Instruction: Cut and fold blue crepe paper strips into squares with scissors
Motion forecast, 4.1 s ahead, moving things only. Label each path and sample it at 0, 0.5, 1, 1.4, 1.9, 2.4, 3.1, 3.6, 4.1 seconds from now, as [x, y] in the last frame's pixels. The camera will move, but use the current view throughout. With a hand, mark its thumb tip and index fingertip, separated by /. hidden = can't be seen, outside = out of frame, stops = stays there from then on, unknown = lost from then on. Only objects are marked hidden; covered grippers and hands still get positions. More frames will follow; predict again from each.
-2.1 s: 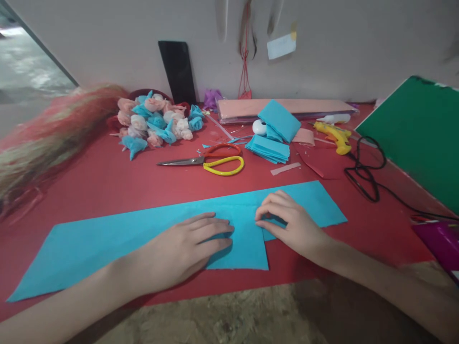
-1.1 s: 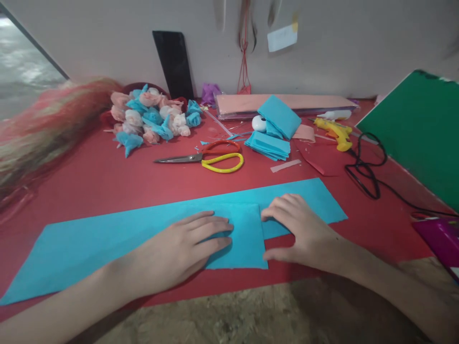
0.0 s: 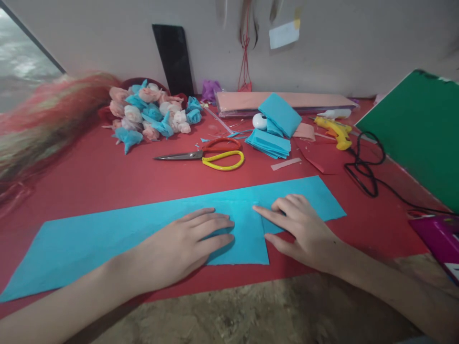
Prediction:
folded blue crepe paper: [235, 234] [234, 235] [235, 235] [236, 234] [241, 233] [236, 209] [232, 206] [237, 218] [232, 215]
left hand: [212, 243]/[234, 242] [214, 245]/[234, 242] [216, 261]/[236, 237] [216, 254]/[235, 230] [214, 250]/[219, 270] [208, 222]/[226, 242] [219, 242]/[232, 227] [218, 243]/[233, 235] [221, 241]/[228, 241]
right hand: [265, 231]/[255, 205] [275, 229]/[254, 213] [280, 251]/[252, 248] [267, 238]/[245, 232] [266, 217]/[263, 226] [260, 217]/[258, 218] [251, 233]/[250, 230] [249, 258]/[239, 240] [247, 239]/[246, 233]

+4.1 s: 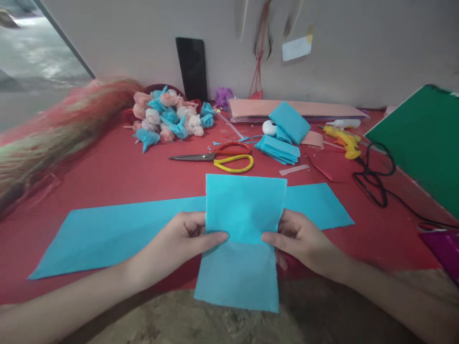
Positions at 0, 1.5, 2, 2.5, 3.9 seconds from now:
folded blue crepe paper: [243, 214] [236, 275] [248, 276] [266, 277] [241, 235]
right hand: [257, 237]/[255, 233] [265, 248]/[260, 271] [195, 294]/[179, 243] [231, 207]/[221, 201] [258, 232]/[255, 237]

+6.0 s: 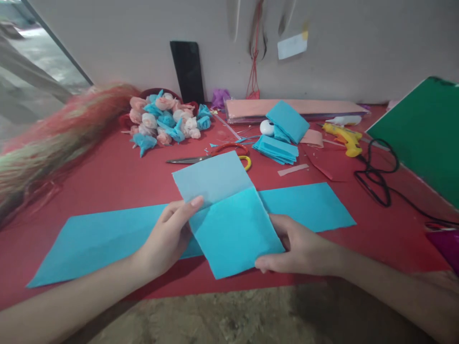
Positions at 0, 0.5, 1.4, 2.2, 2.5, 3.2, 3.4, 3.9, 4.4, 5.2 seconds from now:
folded blue crepe paper: [233, 229] [239, 248] [247, 266] [250, 302] [227, 297] [252, 265] [252, 253] [264, 278] [269, 297] [268, 273]
left hand: [212, 198]/[196, 229] [227, 226]/[219, 242] [227, 225]/[232, 224] [232, 263]/[247, 284] [219, 240]/[229, 271] [221, 256]/[246, 264] [225, 256]/[247, 256] [237, 296]/[252, 279] [235, 305]/[253, 288] [228, 289]/[266, 275]
right hand: [253, 268]/[243, 246] [253, 229]/[236, 235] [260, 222]/[248, 223] [251, 245]/[258, 292] [268, 239]/[285, 291] [251, 217]/[257, 231] [256, 204]/[252, 220] [245, 258]/[248, 257] [288, 262]/[294, 265] [249, 236]/[253, 248]

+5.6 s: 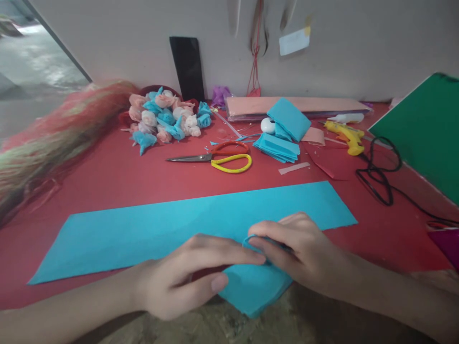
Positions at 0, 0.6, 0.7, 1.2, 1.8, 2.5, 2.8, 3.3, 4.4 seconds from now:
folded blue crepe paper: [255, 277] [269, 251] [265, 249] [260, 238] [227, 221] [225, 215] [230, 227] [216, 199] [183, 129]
red and yellow handled scissors: [211, 158] [211, 158] [211, 158] [211, 158] [211, 158] [211, 158] [208, 157] [230, 135] [245, 200]
left hand: [230, 285]/[271, 270] [221, 252]/[244, 283] [217, 247]/[234, 287] [226, 236]/[244, 217] [216, 201]/[214, 208] [231, 220]/[233, 217] [233, 228]/[230, 244] [217, 194]/[222, 179] [179, 128]/[177, 114]
right hand: [251, 245]/[246, 246] [269, 201]/[265, 214] [270, 203]/[266, 215] [273, 190]/[273, 203] [250, 222]/[268, 231] [257, 186]/[249, 184] [239, 157]/[221, 152] [245, 159]/[231, 137] [288, 257]/[225, 210]

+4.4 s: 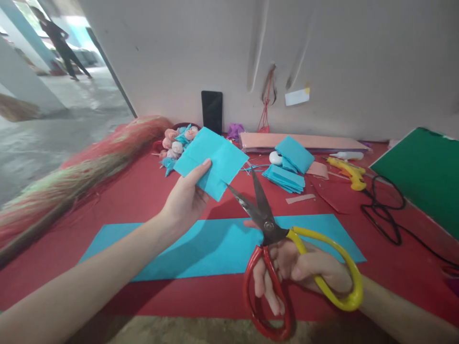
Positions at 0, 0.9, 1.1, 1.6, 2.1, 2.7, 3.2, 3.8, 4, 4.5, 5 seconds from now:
folded blue crepe paper: [212, 162] [221, 170] [217, 167] [218, 169] [225, 178] [228, 177] [227, 178] [229, 182] [230, 184] [230, 184] [236, 195]
red and yellow handled scissors: [269, 226] [279, 226] [281, 228] [279, 227] [281, 225] [281, 227] [280, 227] [278, 232] [280, 229] [279, 230] [282, 235]
left hand: [210, 162]/[208, 151] [218, 168]/[216, 155] [219, 167]/[215, 153] [224, 171]/[214, 149] [230, 179]/[226, 168] [233, 184]/[226, 169] [229, 187]/[226, 169] [230, 192]/[227, 174] [230, 195]/[230, 175] [231, 194]/[232, 172] [233, 206]/[235, 191]
right hand: [298, 282]/[244, 233] [290, 280]/[259, 273] [290, 279]/[256, 247] [283, 274]/[252, 218] [279, 262]/[254, 223] [282, 266]/[256, 234] [274, 248]/[259, 247] [279, 263]/[261, 258] [279, 256]/[263, 254] [275, 253]/[267, 258] [282, 259]/[262, 257]

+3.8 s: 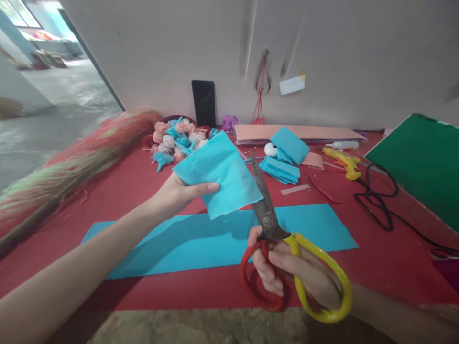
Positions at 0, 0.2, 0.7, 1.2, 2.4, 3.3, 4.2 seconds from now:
folded blue crepe paper: [219, 174] [220, 176] [221, 176] [228, 188] [234, 201] [236, 204] [227, 193]
red and yellow handled scissors: [268, 223] [270, 219] [270, 221] [272, 226] [273, 226] [263, 198] [254, 200]
left hand: [220, 185]/[218, 166] [220, 188]/[221, 167] [221, 187]/[223, 164] [224, 199]/[227, 184] [231, 210]/[233, 199] [236, 210]/[238, 194] [227, 187]/[230, 188]
right hand: [270, 254]/[253, 250] [270, 247]/[254, 245] [266, 244]/[258, 250] [272, 250]/[254, 248] [269, 250]/[260, 262] [266, 206]/[260, 195] [247, 162]/[245, 165]

